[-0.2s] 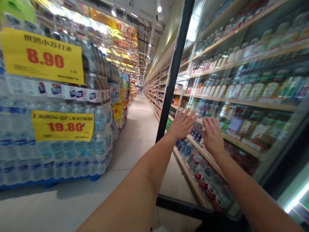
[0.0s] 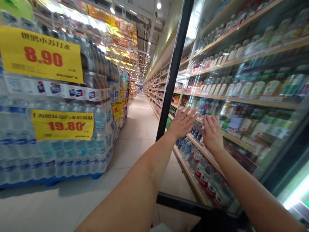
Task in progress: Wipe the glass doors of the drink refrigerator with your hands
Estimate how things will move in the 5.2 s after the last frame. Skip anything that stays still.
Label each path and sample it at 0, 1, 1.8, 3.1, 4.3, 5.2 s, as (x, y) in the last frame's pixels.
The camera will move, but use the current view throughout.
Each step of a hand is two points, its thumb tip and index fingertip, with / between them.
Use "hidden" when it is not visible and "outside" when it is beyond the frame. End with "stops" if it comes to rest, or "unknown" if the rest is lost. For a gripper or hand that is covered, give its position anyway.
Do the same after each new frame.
small white tissue: (207, 123) (215, 117) (219, 120) (207, 125) (209, 126) (210, 124)
right hand: (206, 129)/(206, 117) (209, 125)/(210, 112) (212, 126)/(215, 114) (208, 130)/(209, 118) stops

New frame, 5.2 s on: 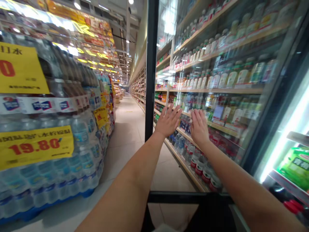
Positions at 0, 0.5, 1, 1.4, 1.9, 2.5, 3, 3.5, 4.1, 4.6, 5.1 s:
small white tissue: (194, 118) (198, 114) (203, 115) (199, 115) (206, 114) (216, 119) (214, 120) (213, 123) (210, 115) (187, 108) (191, 109)
right hand: (194, 123)/(194, 111) (196, 121)/(196, 108) (199, 120)/(200, 108) (196, 122)/(196, 110) (201, 120)/(205, 107) (211, 120)/(221, 112) (209, 125)/(214, 113) (208, 128)/(213, 117) (203, 120)/(208, 108) (185, 115)/(180, 105) (189, 115)/(186, 104)

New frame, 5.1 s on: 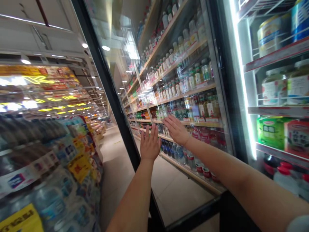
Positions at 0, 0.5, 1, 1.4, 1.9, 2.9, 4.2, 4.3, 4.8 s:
small white tissue: (168, 122) (169, 122) (169, 126) (165, 132) (162, 126) (172, 134) (154, 131) (159, 132) (163, 137)
left hand: (160, 138)/(158, 126) (160, 138)/(158, 126) (160, 138)/(158, 126) (160, 139)/(158, 127) (173, 141)/(167, 124) (178, 143)/(179, 131) (162, 141)/(165, 128) (164, 144)/(168, 132) (165, 147)/(169, 136)
right hand: (169, 129)/(162, 120) (169, 131)/(162, 122) (171, 135)/(163, 127) (167, 140)/(160, 130) unknown

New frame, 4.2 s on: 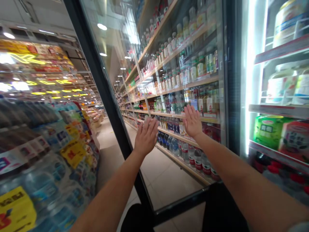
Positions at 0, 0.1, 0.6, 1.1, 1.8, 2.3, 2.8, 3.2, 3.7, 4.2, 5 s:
small white tissue: (148, 122) (153, 124) (157, 129) (155, 126) (154, 121) (154, 124) (153, 125) (149, 123) (149, 120) (150, 124) (150, 118)
left hand: (156, 133)/(159, 120) (158, 137)/(163, 125) (158, 139)/(164, 129) (159, 137)/(164, 127) (159, 135)/(165, 123) (159, 137)/(165, 125) (159, 136)/(163, 125) (157, 135)/(159, 122) (157, 133)/(159, 120) (158, 134)/(160, 122) (158, 129)/(160, 118)

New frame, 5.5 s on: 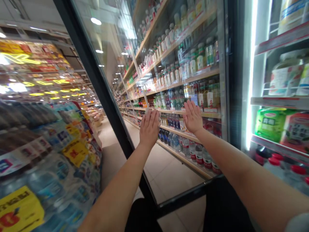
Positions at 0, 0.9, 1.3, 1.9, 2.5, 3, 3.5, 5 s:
small white tissue: (150, 114) (153, 113) (158, 122) (147, 114) (141, 111) (148, 116) (154, 118) (168, 111)
left hand: (159, 124)/(160, 112) (159, 124)/(162, 113) (161, 131)/(166, 121) (155, 127)/(159, 115) (152, 123)/(152, 109) (156, 128)/(157, 116) (156, 129)/(161, 118) (172, 123)/(177, 113)

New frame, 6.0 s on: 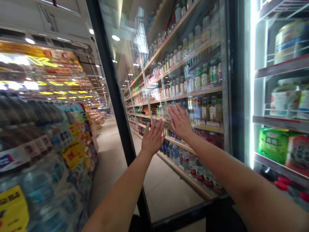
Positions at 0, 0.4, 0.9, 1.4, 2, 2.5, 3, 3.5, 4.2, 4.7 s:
small white tissue: (173, 111) (182, 105) (183, 120) (211, 117) (191, 139) (191, 133) (179, 133) (183, 121) (185, 122) (195, 110)
right hand: (172, 121)/(170, 108) (179, 112)/(178, 101) (185, 128)/(180, 119) (205, 126)/(206, 115) (192, 145)/(187, 136) (188, 141)/(186, 130) (181, 137)/(176, 128) (182, 131)/(177, 122) (183, 133)/(178, 124) (195, 116)/(196, 104)

